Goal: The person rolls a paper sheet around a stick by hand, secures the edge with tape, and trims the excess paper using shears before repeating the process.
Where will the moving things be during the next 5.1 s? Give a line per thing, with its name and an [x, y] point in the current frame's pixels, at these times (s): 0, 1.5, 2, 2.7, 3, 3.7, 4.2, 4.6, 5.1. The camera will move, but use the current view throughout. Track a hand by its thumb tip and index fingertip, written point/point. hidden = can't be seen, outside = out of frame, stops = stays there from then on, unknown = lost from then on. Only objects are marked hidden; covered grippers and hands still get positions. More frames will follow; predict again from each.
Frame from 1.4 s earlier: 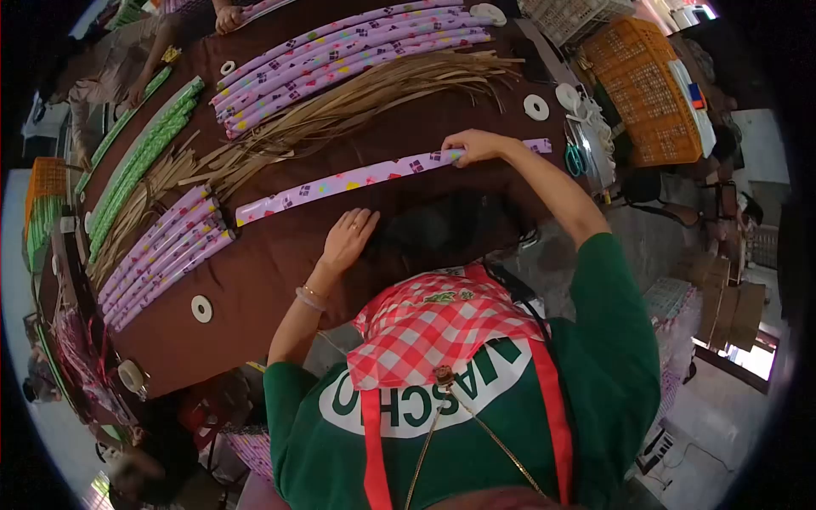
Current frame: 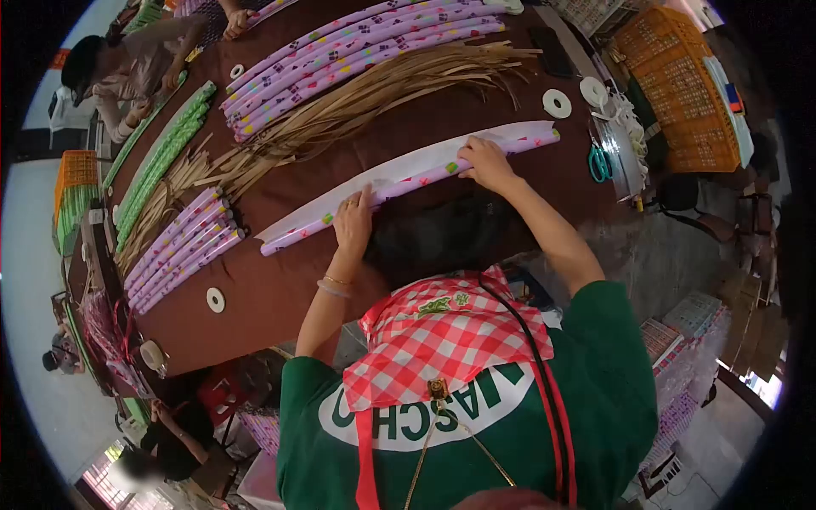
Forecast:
purple patterned paper-wrapped stick: [405, 180] [411, 185] [422, 199] [422, 194] [420, 195] [429, 199] [413, 201] stops
white tape roll: [556, 103] [556, 103] [556, 103] [556, 103] [556, 103] [555, 105] [470, 158] [428, 191] [398, 331]
left hand: [372, 207]/[366, 188] [361, 217]/[355, 204] [363, 232]/[358, 216] [365, 231]/[356, 218] [364, 232]/[358, 218] [365, 232]/[357, 213] [391, 214]/[386, 197] [410, 211]/[403, 197] [375, 307]/[376, 303]
right hand: [462, 175]/[463, 158] [516, 163]/[517, 145] [528, 173]/[525, 156] [530, 170]/[526, 155] [528, 171]/[525, 153] [556, 118]/[558, 106] [481, 177]/[481, 164] [440, 216]/[441, 194] [415, 350]/[400, 332]

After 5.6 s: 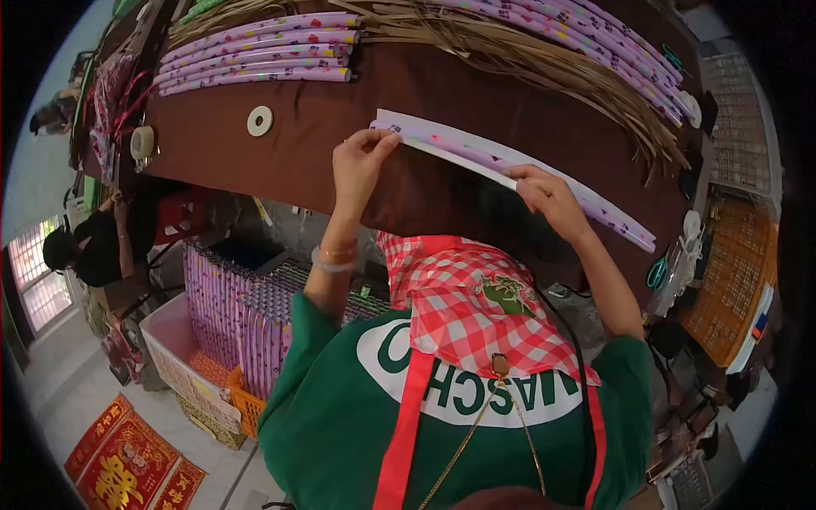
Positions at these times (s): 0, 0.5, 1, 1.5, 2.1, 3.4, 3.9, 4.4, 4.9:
white tape roll: [525, 186] [494, 147] [489, 148] [489, 147] [517, 150] [556, 177] [551, 173] hidden hidden
left hand: [393, 136]/[389, 138] [382, 112]/[375, 113] [383, 110]/[377, 111] [381, 110]/[374, 113] [382, 111]/[374, 113] [382, 110]/[375, 109] [382, 110]/[374, 110] [384, 109]/[375, 109] [381, 115]/[352, 106]
right hand: [522, 183]/[528, 206] [486, 141]/[492, 154] [481, 141]/[490, 149] [479, 141]/[490, 154] [510, 142]/[516, 158] [548, 172]/[565, 181] [548, 171]/[563, 174] stops

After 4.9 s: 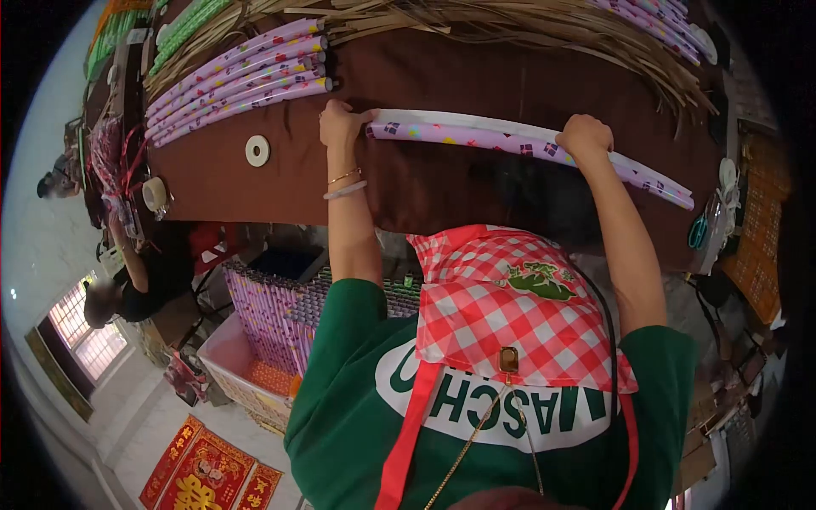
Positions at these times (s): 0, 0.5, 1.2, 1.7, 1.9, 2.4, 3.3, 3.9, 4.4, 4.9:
left hand: [375, 115]/[343, 113] [369, 99]/[360, 94] [422, 118]/[411, 109] [366, 115]/[350, 107] [358, 99]/[344, 96] [499, 114]/[483, 112] [509, 118]/[505, 108] [516, 122]/[511, 111] [520, 125]/[517, 111] [523, 120]/[522, 107]

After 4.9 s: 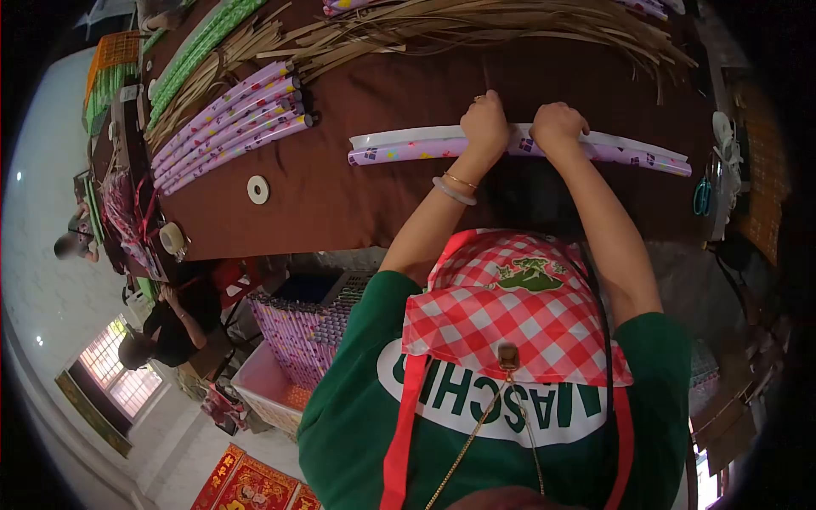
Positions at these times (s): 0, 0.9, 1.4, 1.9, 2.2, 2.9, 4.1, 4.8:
purple patterned paper-wrapped stick: [515, 142] [505, 142] [503, 141] [504, 141] [505, 141] [505, 141] [532, 143] [541, 145]
white tape roll: hidden hidden hidden hidden hidden hidden [567, 130] [650, 149]
left hand: [496, 119]/[492, 106] [461, 125]/[444, 109] [463, 128]/[440, 116] [455, 130]/[426, 114] [445, 135]/[415, 115] [317, 147]/[294, 153] [527, 122]/[518, 114] [529, 125]/[521, 112]
right hand: [544, 131]/[555, 119] [545, 125]/[554, 119] [544, 127]/[553, 120] [543, 129]/[555, 119] [543, 130]/[555, 120] [543, 129]/[554, 118] [549, 140]/[575, 135] [639, 145]/[650, 159]

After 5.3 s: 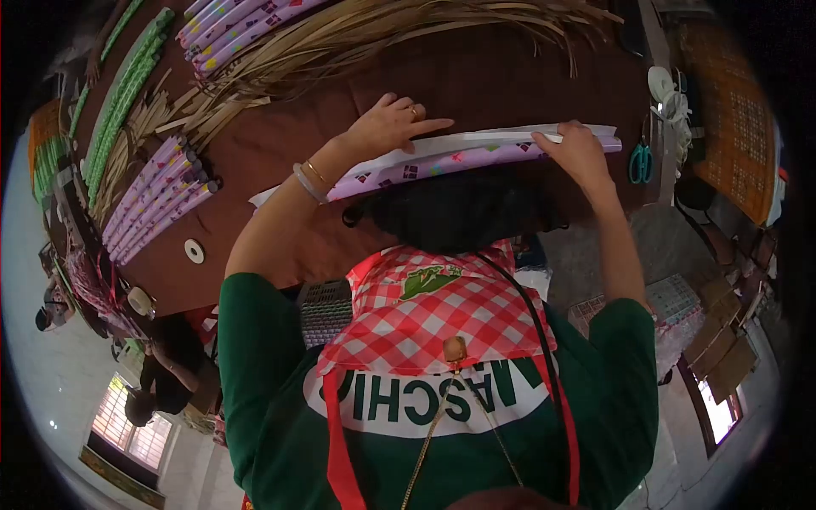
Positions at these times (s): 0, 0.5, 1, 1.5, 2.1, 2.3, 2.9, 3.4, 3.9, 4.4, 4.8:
white tape roll: [553, 136] [550, 137] [549, 136] [549, 136] [547, 135] [545, 134] [542, 131] [536, 130] [538, 129] hidden hidden
left hand: [412, 149]/[445, 120] [410, 150]/[466, 136] [411, 150]/[462, 138] [408, 150]/[460, 138] [408, 149]/[458, 138] [407, 149]/[461, 137] [408, 150]/[459, 138] [408, 148]/[459, 137] [409, 148]/[459, 137] [407, 155]/[443, 139] [405, 148]/[435, 142]

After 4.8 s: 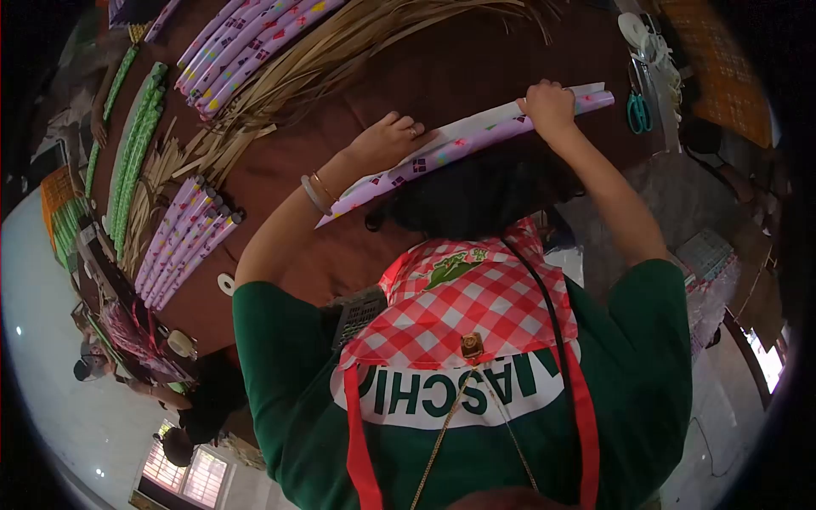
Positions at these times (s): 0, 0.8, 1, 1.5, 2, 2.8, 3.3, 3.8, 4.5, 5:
purple patterned paper-wrapped stick: [435, 153] [449, 146] [452, 144] [466, 135] [452, 144] [484, 133] [477, 139] [475, 139] [469, 140] [463, 142]
white tape roll: hidden hidden hidden hidden hidden [610, 89] [601, 84] [601, 85] [597, 84] [593, 84]
left hand: [410, 146]/[436, 134] [453, 135]/[466, 127] [463, 129]/[475, 122] [444, 140]/[454, 131] [508, 120]/[515, 112] [506, 125]/[511, 108] [507, 128]/[511, 106] [505, 128]/[508, 108] stops
right hand: [522, 103]/[538, 99] [524, 97]/[531, 95] [519, 95]/[532, 91] [528, 96]/[530, 92] [520, 101]/[533, 97] [597, 92]/[604, 89] [593, 86]/[606, 79] [593, 89]/[607, 82] [589, 89]/[603, 80] [588, 89]/[600, 79]

